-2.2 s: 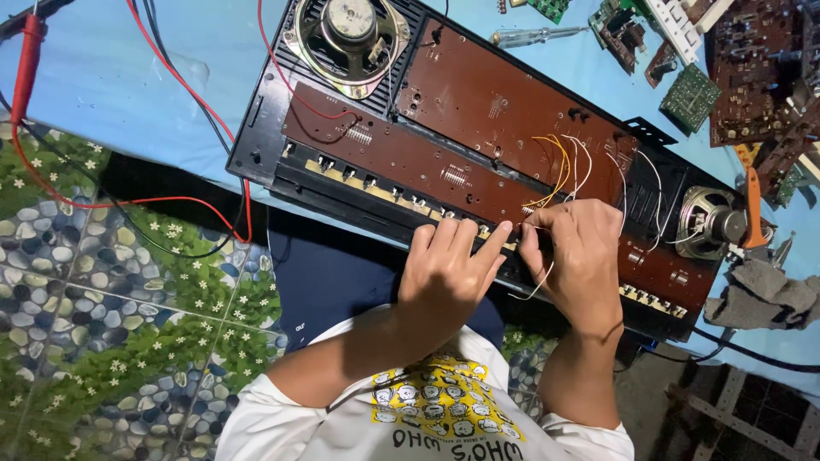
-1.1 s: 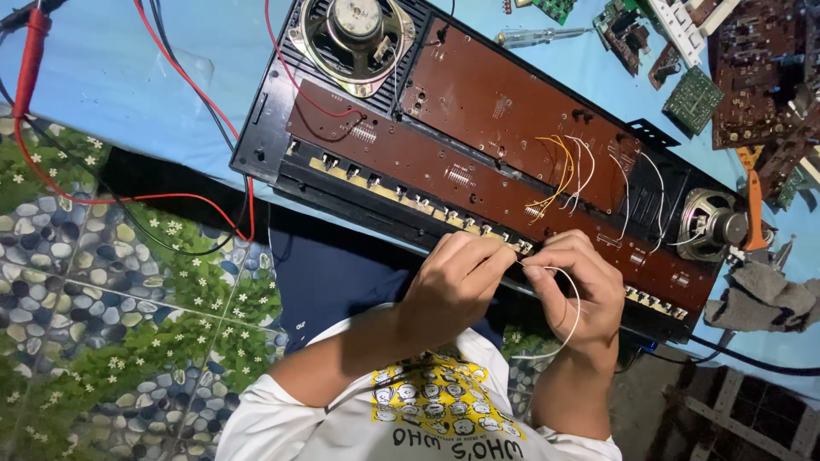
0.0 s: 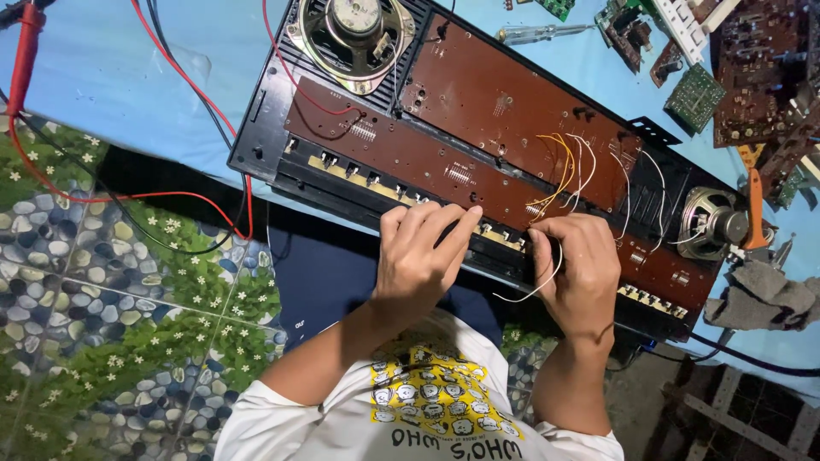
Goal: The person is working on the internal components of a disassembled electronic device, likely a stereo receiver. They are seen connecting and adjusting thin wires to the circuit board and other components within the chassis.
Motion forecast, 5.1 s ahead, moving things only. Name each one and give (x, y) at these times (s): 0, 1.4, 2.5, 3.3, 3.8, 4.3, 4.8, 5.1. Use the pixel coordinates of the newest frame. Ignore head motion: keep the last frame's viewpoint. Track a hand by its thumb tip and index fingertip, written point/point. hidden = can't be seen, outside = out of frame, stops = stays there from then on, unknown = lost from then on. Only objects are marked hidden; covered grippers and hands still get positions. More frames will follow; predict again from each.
thin white wire: (552, 275) (547, 273) (543, 270) (546, 265) (541, 262) (532, 260) stops
right hand: (536, 227)/(538, 226) (531, 226)/(533, 226) (528, 227)/(527, 224) (535, 227)/(534, 223) (532, 222)/(530, 222) (533, 220)/(528, 223) (530, 222)/(525, 221) (530, 222)/(522, 220)

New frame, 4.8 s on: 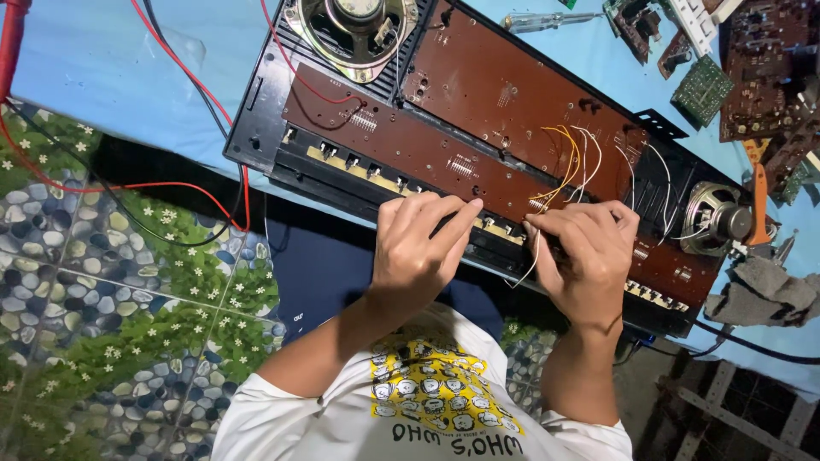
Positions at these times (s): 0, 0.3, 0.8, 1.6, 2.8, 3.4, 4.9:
thin white wire: (534, 259) (533, 257) (532, 257) (541, 256) (572, 203) (547, 218) (545, 214)
left hand: (471, 212)/(484, 200) (473, 210)/(486, 198) (474, 212)/(484, 202) (525, 254)/(525, 212) (521, 254)/(519, 203) (521, 248)/(523, 210) (520, 246)/(522, 208)
right hand: (533, 220)/(528, 218) (533, 219)/(525, 218) (534, 227)/(537, 212) (533, 225)/(536, 217) (618, 174)/(623, 145) (556, 149)/(555, 147) (548, 144)/(569, 125)

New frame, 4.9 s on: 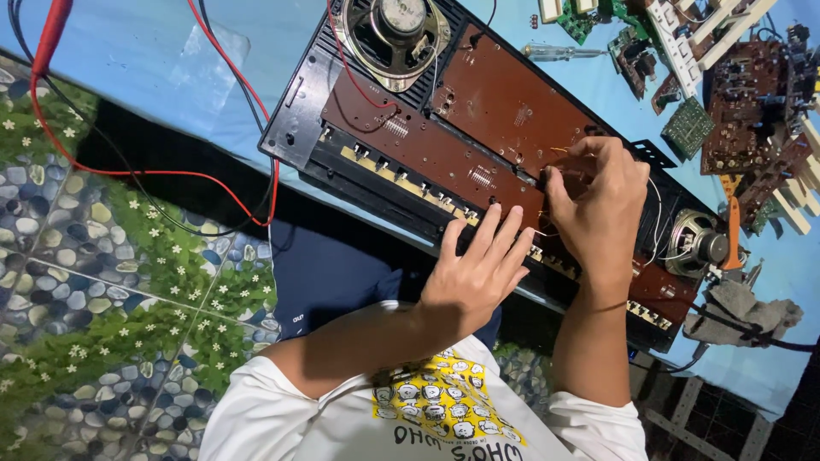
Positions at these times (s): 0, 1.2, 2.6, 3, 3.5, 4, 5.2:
right hand: (552, 170)/(575, 154) (545, 177)/(569, 163) (550, 178)/(559, 172) (551, 177)/(560, 176) (550, 179)/(559, 178) (550, 179)/(561, 182) (542, 182)/(556, 175)

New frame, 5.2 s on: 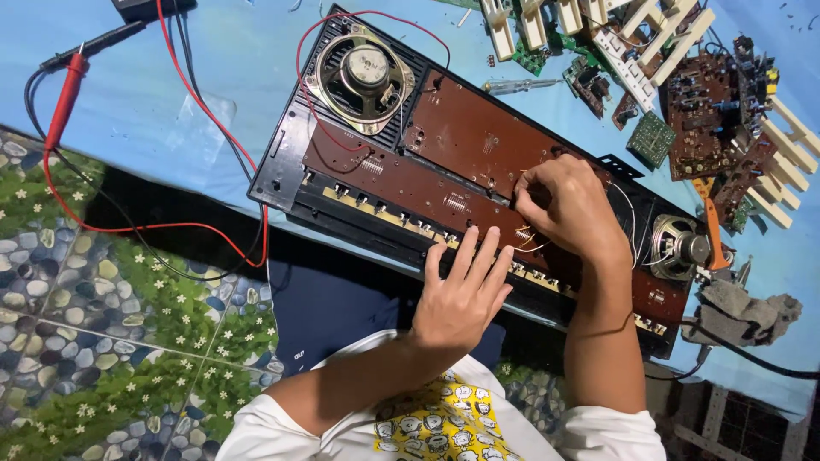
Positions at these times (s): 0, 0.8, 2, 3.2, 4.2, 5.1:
left hand: (512, 278)/(511, 245) (511, 277)/(511, 244) (510, 277)/(509, 244) (464, 312)/(478, 292) (457, 342)/(477, 322) outside
right hand: (514, 196)/(526, 189) (514, 191)/(523, 186) (513, 195)/(521, 190) (602, 202)/(600, 185) (530, 285)/(604, 238) (523, 134)/(518, 101)

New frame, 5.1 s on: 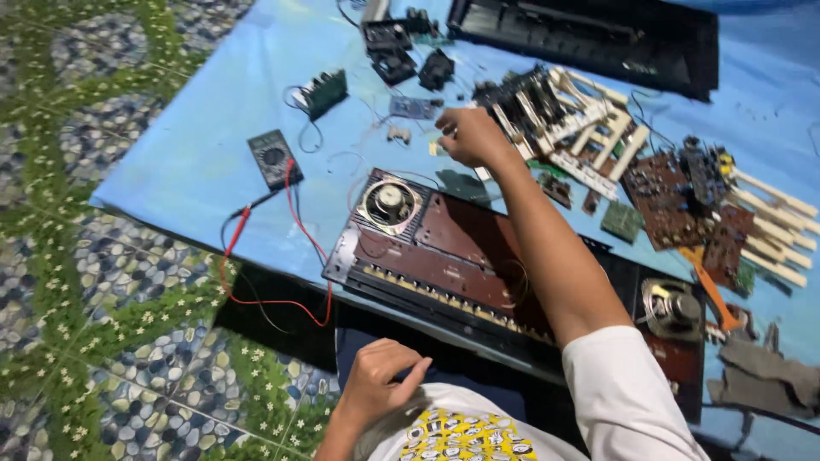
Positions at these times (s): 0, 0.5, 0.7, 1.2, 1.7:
left hand: (423, 362)/(418, 368) (405, 346)/(397, 360) (404, 348)/(396, 362) (393, 267)/(364, 224) (417, 200)/(412, 174)
right hand: (447, 141)/(442, 127) (416, 130)/(423, 126) (416, 126)/(419, 128) (462, 84)/(464, 83) (512, 88)/(515, 82)

